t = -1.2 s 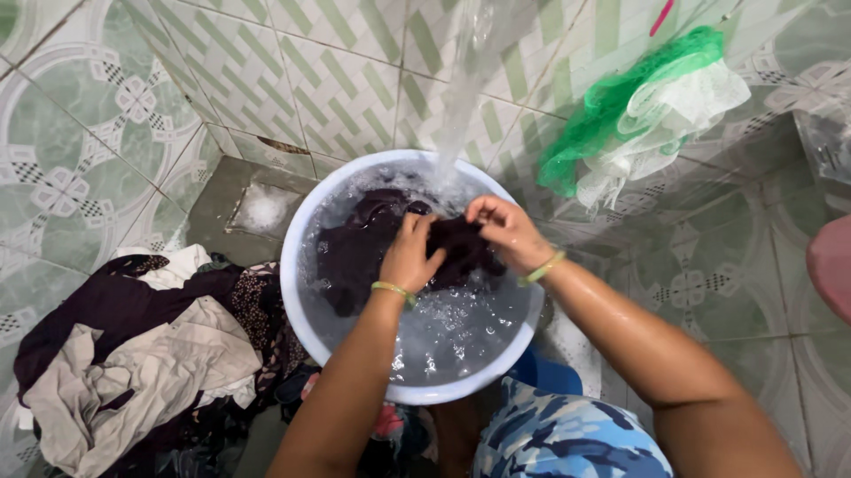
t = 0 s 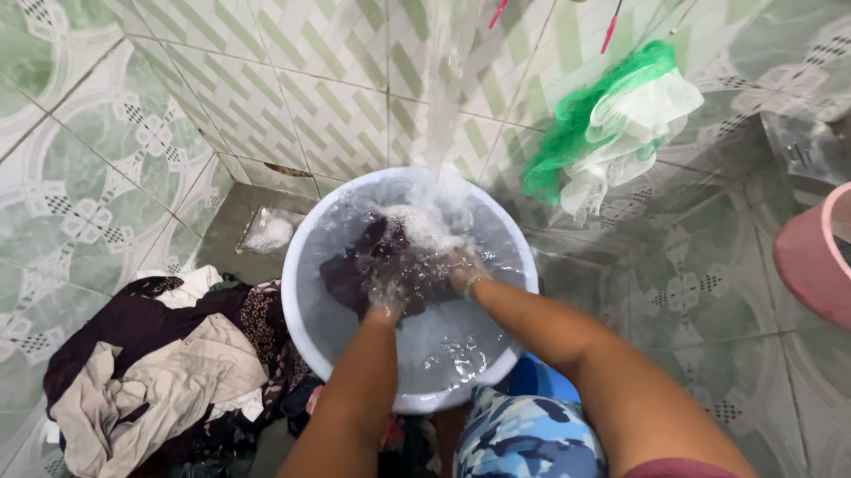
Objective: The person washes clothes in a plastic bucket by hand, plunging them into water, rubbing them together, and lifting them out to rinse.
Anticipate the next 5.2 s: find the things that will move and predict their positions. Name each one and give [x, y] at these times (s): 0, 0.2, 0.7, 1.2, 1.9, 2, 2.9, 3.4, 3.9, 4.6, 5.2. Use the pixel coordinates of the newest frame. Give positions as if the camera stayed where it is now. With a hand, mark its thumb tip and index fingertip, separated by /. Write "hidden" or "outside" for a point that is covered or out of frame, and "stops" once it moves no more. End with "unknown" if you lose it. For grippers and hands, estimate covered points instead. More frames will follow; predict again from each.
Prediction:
dark purple garment: [388, 270] [402, 275] [442, 279] [427, 310] [415, 300] [416, 302] [411, 276] [415, 272] [413, 311] outside [186, 371]
left hand: [394, 307]/[406, 279] [395, 315]/[412, 289] [395, 292]/[418, 249] [384, 319]/[345, 274] [398, 289]/[385, 269] [394, 275]/[381, 257] [386, 265]/[378, 256] [388, 280]/[384, 267] [347, 353]/[370, 319] outside/[104, 403] [153, 416]/[160, 389]
right hand: [453, 284]/[434, 257] [469, 279]/[447, 250] [487, 263]/[478, 200] [473, 264]/[451, 258] [449, 307]/[436, 297] [446, 304]/[448, 289] [457, 283]/[456, 264] [457, 289]/[439, 251] [488, 343]/[472, 275] outside/[195, 441] [333, 216]/[315, 192]

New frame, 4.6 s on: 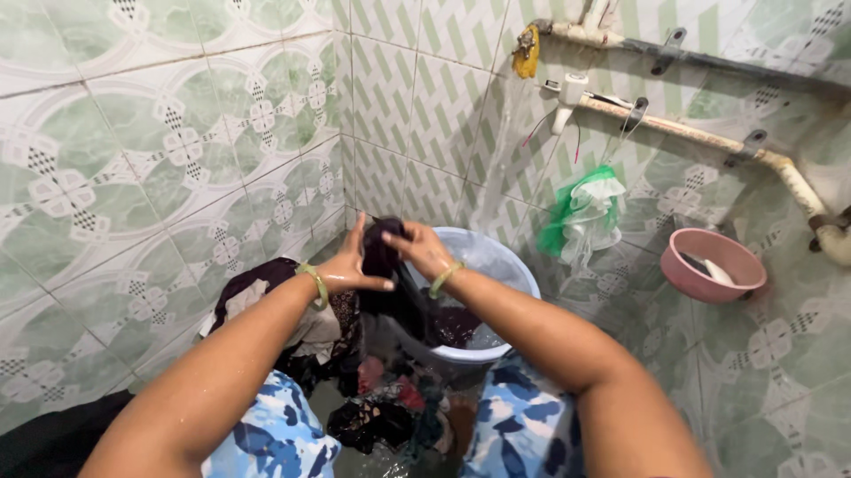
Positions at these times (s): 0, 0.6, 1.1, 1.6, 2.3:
dark purple garment: [396, 285] [374, 228] [254, 284] [150, 343] outside
left hand: [388, 283]/[363, 213] [343, 256]/[343, 254] [260, 251]/[232, 228] [93, 298]/[59, 290] outside
right hand: [384, 244]/[380, 238] [452, 171]/[447, 167] [393, 275]/[390, 260] [380, 265]/[377, 250] [394, 263]/[393, 250]

